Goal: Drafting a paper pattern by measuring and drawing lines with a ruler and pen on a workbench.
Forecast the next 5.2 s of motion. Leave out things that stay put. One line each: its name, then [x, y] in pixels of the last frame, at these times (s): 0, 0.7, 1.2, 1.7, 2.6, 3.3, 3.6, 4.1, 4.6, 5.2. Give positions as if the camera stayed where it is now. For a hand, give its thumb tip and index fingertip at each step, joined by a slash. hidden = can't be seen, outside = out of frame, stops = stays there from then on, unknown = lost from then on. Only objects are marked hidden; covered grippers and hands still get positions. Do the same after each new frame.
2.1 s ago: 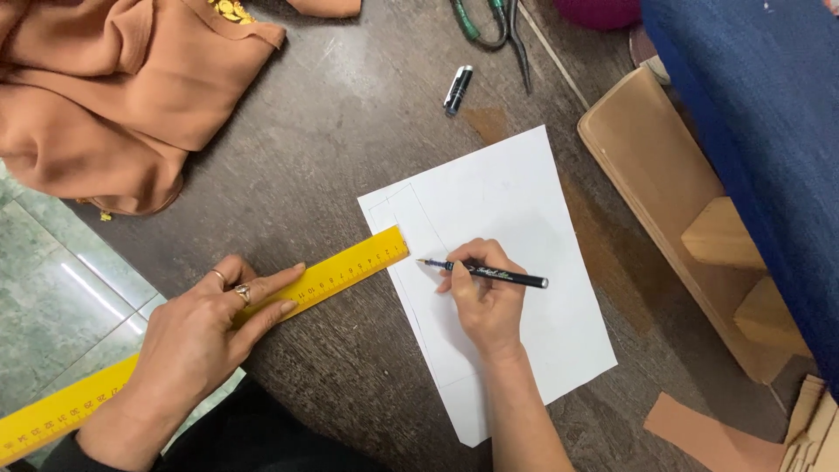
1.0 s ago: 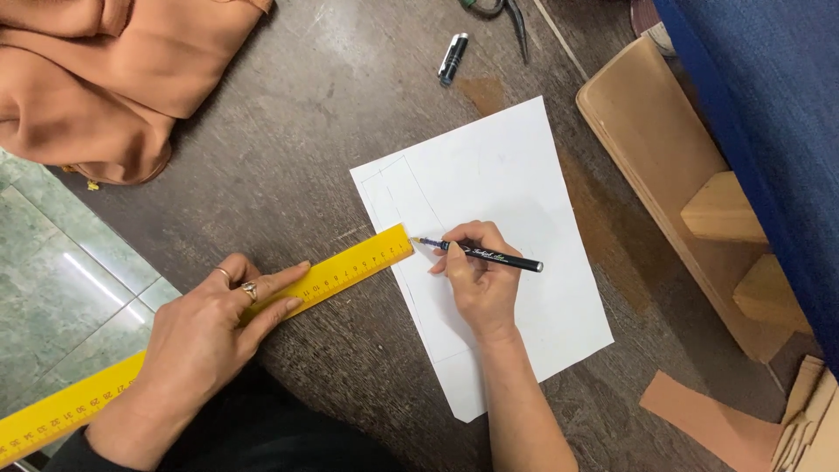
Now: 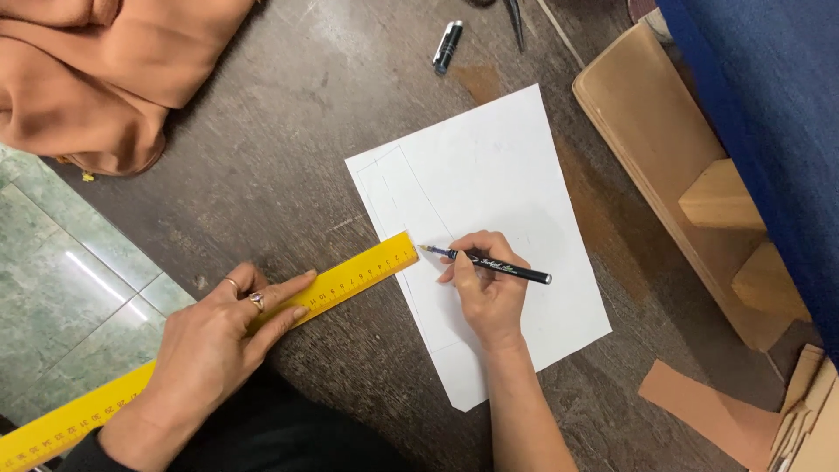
yellow ruler: [315, 295] [315, 292] [314, 293] [312, 298] [318, 303] [324, 312] [323, 312] [324, 312] [323, 314] [330, 320]
black pen with white lettering: [488, 264] [488, 262] [484, 261] [493, 279] [483, 276] [496, 291] [495, 290] [492, 290] [490, 289] [502, 307]
left hand: [297, 317]/[308, 274] [298, 314]/[308, 272] [297, 314]/[308, 273] [296, 321]/[308, 278] [300, 324]/[312, 283] [306, 333]/[318, 294] [304, 332]/[319, 292] [305, 333]/[319, 293] [304, 335]/[317, 294] [309, 341]/[324, 301]
right hand: [457, 254]/[456, 249] [458, 253]/[457, 248] [454, 253]/[452, 247] [463, 271]/[460, 269] [455, 269]/[453, 262] [466, 281]/[462, 275] [465, 280]/[461, 276] [460, 280]/[459, 275] [459, 280]/[457, 274] [472, 295]/[467, 290]

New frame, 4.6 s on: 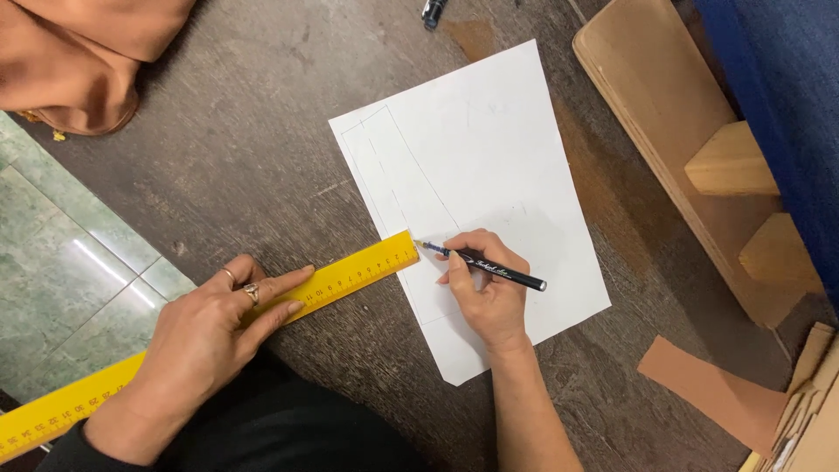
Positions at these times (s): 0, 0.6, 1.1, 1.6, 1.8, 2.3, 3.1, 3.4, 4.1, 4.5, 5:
yellow ruler: [312, 290] [319, 296] [319, 295] [319, 296] [318, 296] [325, 306] [326, 307] [327, 308] [327, 309] [332, 320] [332, 321]
black pen with white lettering: [482, 264] [495, 282] [494, 280] [489, 278] [496, 285] [501, 298] [500, 295] [502, 295] [507, 302] stops
left hand: [292, 311]/[306, 270] [297, 317]/[313, 277] [298, 317]/[314, 276] [299, 317]/[313, 278] [298, 317]/[314, 277] [305, 327]/[319, 288] [305, 328]/[320, 289] [306, 329]/[321, 290] [307, 331]/[319, 290] [311, 343]/[325, 303] [311, 342]/[325, 302]
right hand: [451, 255]/[448, 249] [464, 270]/[459, 266] [463, 268]/[459, 265] [457, 268]/[456, 261] [464, 276]/[458, 275] [469, 286]/[463, 281] [469, 283]/[464, 278] [470, 283]/[465, 278] [475, 292]/[467, 291] stops

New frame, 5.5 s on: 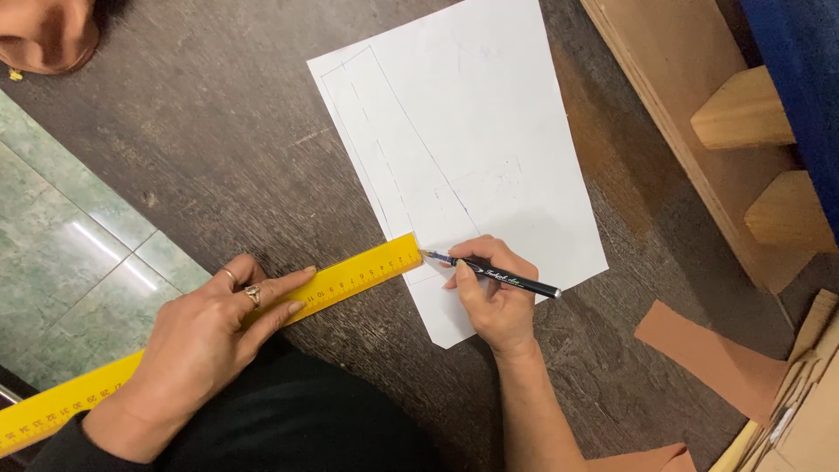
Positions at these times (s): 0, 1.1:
black pen with white lettering: [492, 273] [501, 289]
right hand: [460, 262]/[454, 255] [467, 277]/[460, 271]

